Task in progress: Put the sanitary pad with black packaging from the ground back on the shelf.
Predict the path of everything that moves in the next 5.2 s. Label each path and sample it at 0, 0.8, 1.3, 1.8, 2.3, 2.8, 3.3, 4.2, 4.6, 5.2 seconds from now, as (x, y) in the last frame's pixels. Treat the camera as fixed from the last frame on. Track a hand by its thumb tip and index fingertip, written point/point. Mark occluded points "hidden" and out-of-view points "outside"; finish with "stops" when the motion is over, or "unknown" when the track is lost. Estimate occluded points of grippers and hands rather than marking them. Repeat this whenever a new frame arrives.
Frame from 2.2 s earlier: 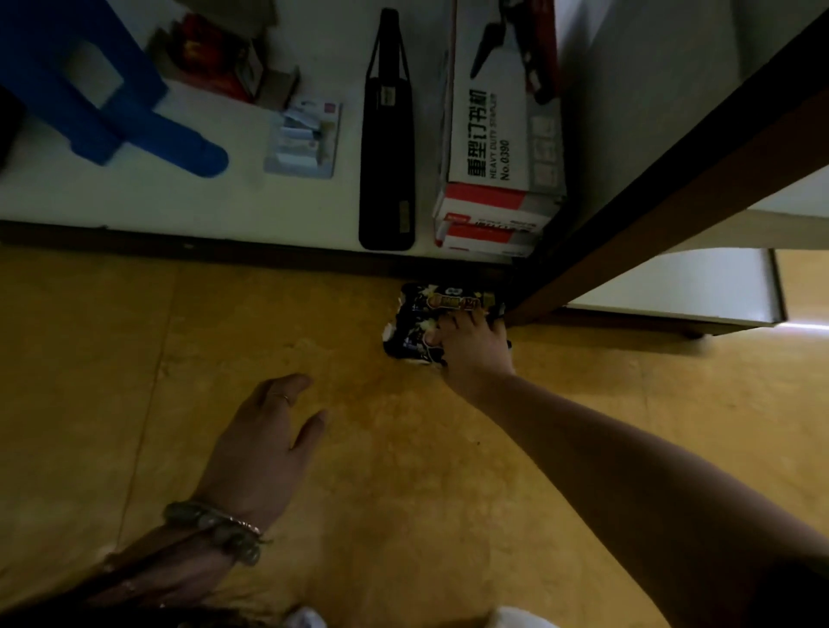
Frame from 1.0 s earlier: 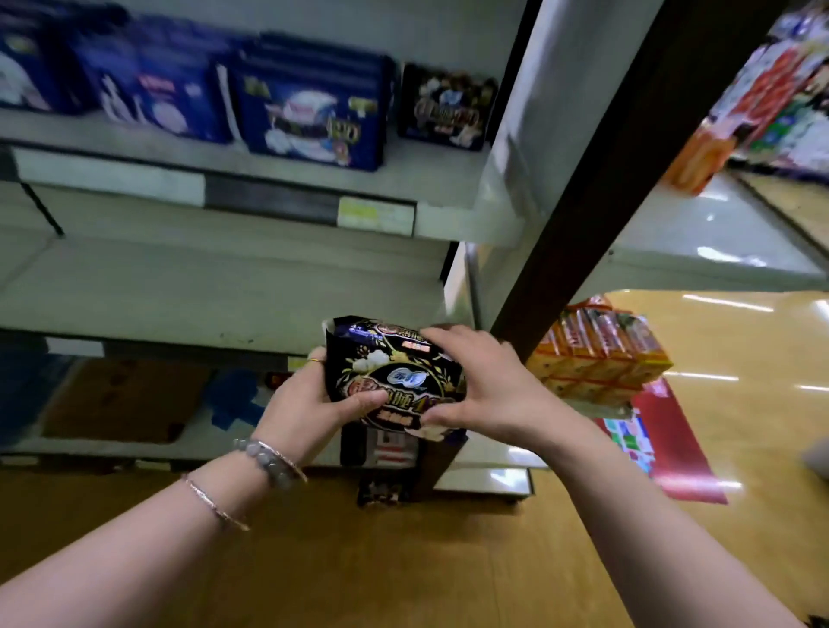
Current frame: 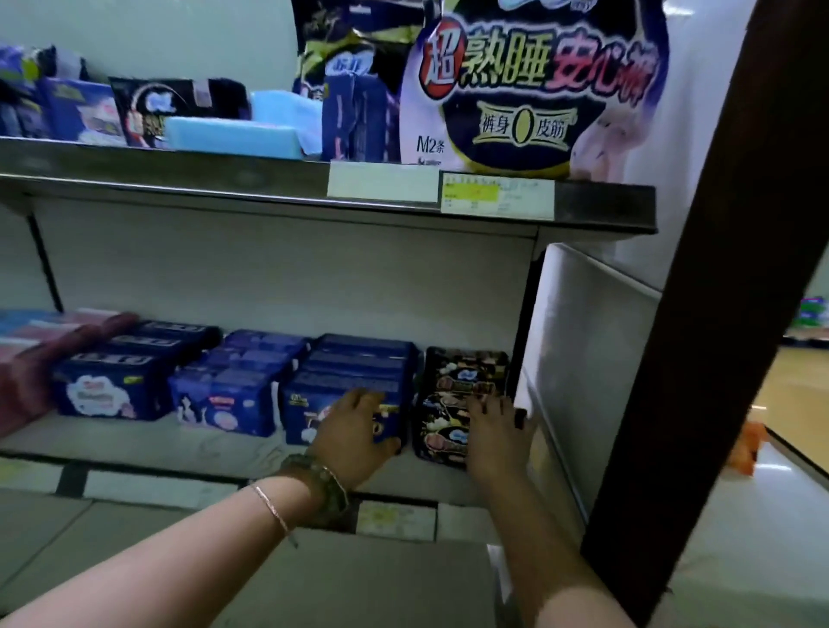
black sanitary pad pack: (460, 430) (473, 407) (475, 403) (461, 393) (466, 383) stops
left hand: (400, 430)/(383, 379) (386, 421)/(381, 368) (385, 426)/(380, 367) (385, 424)/(383, 373) (453, 620)/(438, 534) outside outside outside outside outside
right hand: (477, 428)/(474, 393) (462, 390)/(452, 355) (457, 399)/(452, 345) (443, 377)/(447, 343) (481, 541)/(470, 498) outside outside outside outside outside

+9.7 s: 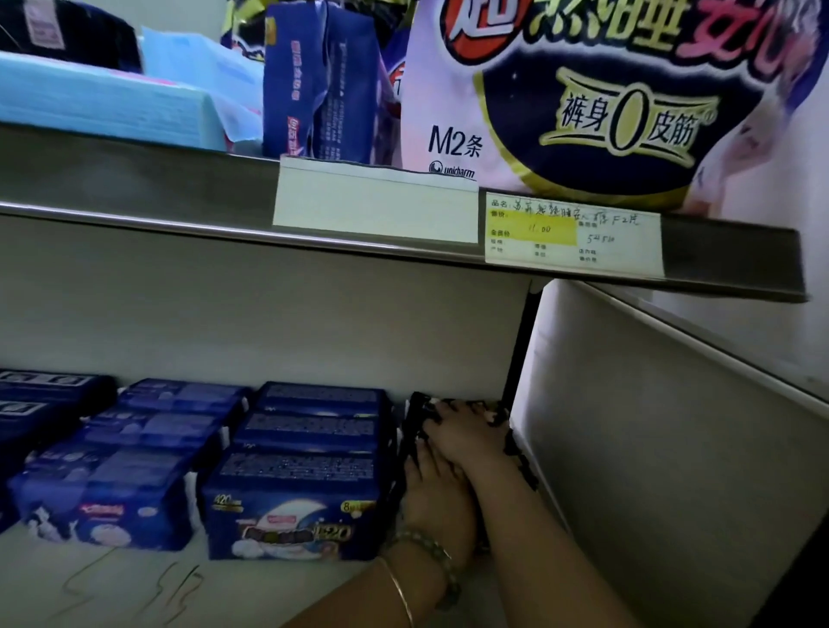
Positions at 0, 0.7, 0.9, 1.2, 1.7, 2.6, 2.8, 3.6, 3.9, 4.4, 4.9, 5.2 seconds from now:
black sanitary pad pack: (474, 499) (475, 490) (474, 489) (472, 489) (503, 495) stops
row of dark blue 420 pad packs with moon print: (301, 473) (301, 473) (301, 473) (301, 473) (319, 472) (334, 475) (337, 473) (337, 475) (341, 471) (349, 464) stops
row of violet-blue pad packs with girl print: (129, 469) (129, 469) (129, 469) (129, 469) (129, 469) (129, 469) (129, 469) (129, 469) (129, 469) (159, 471) (160, 469) (174, 468)
left hand: (470, 493)/(452, 435) (468, 475)/(448, 426) (471, 479)/(449, 429) (475, 500)/(439, 439) (325, 526)/(284, 409) (338, 513)/(294, 414) (338, 504)/(293, 410) (320, 499)/(294, 402) (294, 481)/(257, 431) (127, 497)/(102, 404) (114, 504)/(105, 412) (136, 505)/(128, 415)
right hand: (427, 417)/(430, 402) (434, 413)/(436, 386) (435, 409)/(436, 386) (442, 391)/(444, 404) (279, 411)/(300, 376) (291, 421)/(307, 391) (291, 416)/(308, 386) (295, 415)/(309, 386) (288, 416)/(308, 385) (124, 395)/(163, 361) (113, 414)/(158, 383) (135, 415)/(174, 383)

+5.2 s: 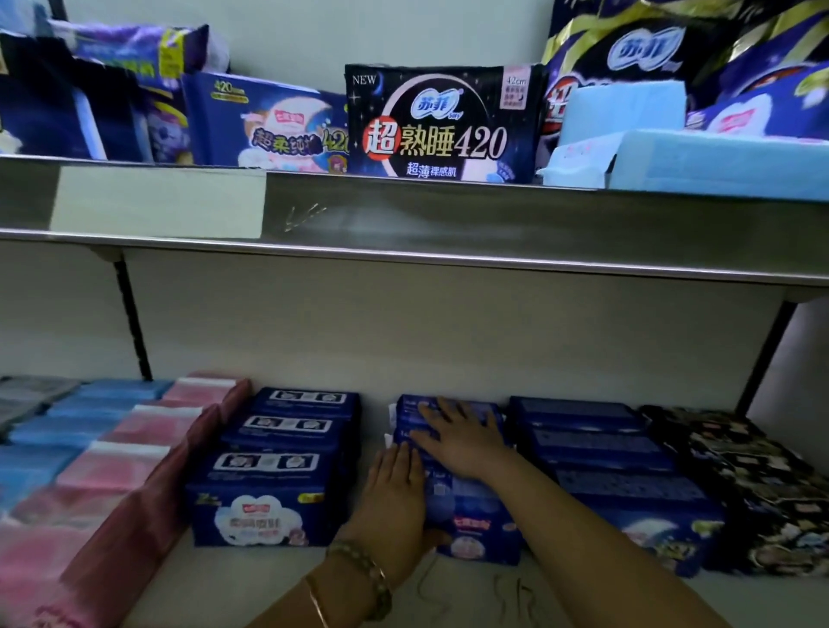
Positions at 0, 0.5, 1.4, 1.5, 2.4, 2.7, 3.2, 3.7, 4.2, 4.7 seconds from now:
row of navy pad packs with white cloud label: (275, 469) (275, 469) (280, 460) (287, 468) (306, 472) (317, 471) (324, 472) (328, 469) (314, 453) (314, 453)
row of pink pad packs: (114, 492) (114, 492) (114, 492) (114, 492) (114, 492) (114, 492) (114, 492) (114, 492) (121, 477) (161, 507)
left hand: (456, 520)/(416, 432) (458, 508)/(418, 430) (352, 488)/(311, 415) (317, 493)/(272, 419) (276, 486)/(264, 423) (289, 477)/(282, 422) (299, 476)/(289, 422) (304, 488)/(291, 422) (247, 471)/(225, 398) (50, 598)/(105, 445)
right hand: (412, 432)/(420, 400) (412, 430)/(420, 399) (344, 404)/(362, 374) (303, 413)/(322, 380) (257, 426)/(276, 399) (272, 426)/(290, 400) (283, 425)/(296, 399) (285, 417)/(299, 394) (234, 391)/(252, 391) (134, 386)/(184, 355)

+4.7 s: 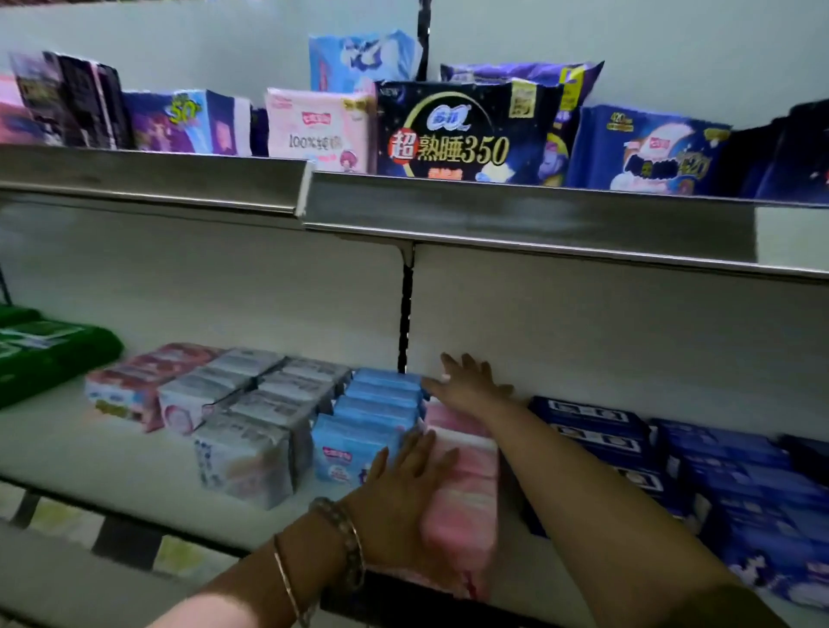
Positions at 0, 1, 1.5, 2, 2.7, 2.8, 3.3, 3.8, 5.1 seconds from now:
row of pink pad packs: (460, 492) (495, 503) (502, 505) (497, 490) (510, 493) (504, 491) (492, 476) stops
row of light blue pad packs: (367, 425) (367, 425) (367, 425) (367, 425) (367, 425) (367, 425) (375, 426) (387, 433) (412, 439)
left hand: (458, 562)/(460, 432) (500, 568)/(498, 442) (516, 570)/(502, 445) (510, 566)/(505, 444) (531, 567)/(511, 435) (518, 540)/(490, 424) (367, 453)/(367, 391) (367, 442)/(366, 394) (405, 451)/(398, 399)
right hand: (424, 379)/(446, 354) (455, 391)/(462, 389) (458, 395)/(467, 391) (450, 395)/(463, 382) (453, 410)/(459, 388) (452, 408)/(460, 389) (386, 367)/(400, 372) (353, 388)/(369, 370) (376, 394)/(388, 374)

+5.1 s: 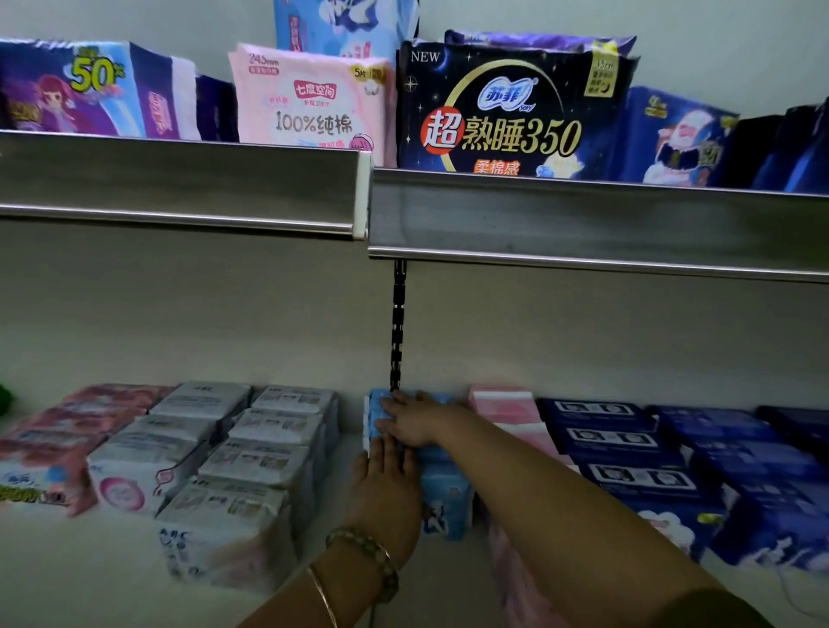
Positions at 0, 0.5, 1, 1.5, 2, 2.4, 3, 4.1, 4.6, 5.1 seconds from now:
row of light blue pad packs: (425, 466) (423, 463) (427, 460) (428, 465) (419, 448) stops
row of grey-white ABC pad packs: (253, 482) (253, 482) (253, 482) (253, 482) (265, 493) (280, 484) (308, 486) (300, 486) (281, 485) (243, 443)
left hand: (427, 486)/(408, 425) (426, 481)/(408, 420) (422, 491)/(410, 425) (408, 483)/(388, 411) (203, 562)/(251, 447) (240, 542)/(244, 445) (289, 581)/(274, 479) (288, 517)/(272, 436) (217, 527)/(232, 425) (105, 477)/(107, 406)
right hand: (376, 420)/(382, 393) (379, 414)/(383, 393) (409, 448)/(412, 432) (386, 408)/(396, 409) (243, 390)/(263, 364) (237, 407)/(266, 383) (264, 409)/(284, 388) (259, 419)/(287, 395) (259, 419)/(281, 419) (133, 385)/(166, 357)

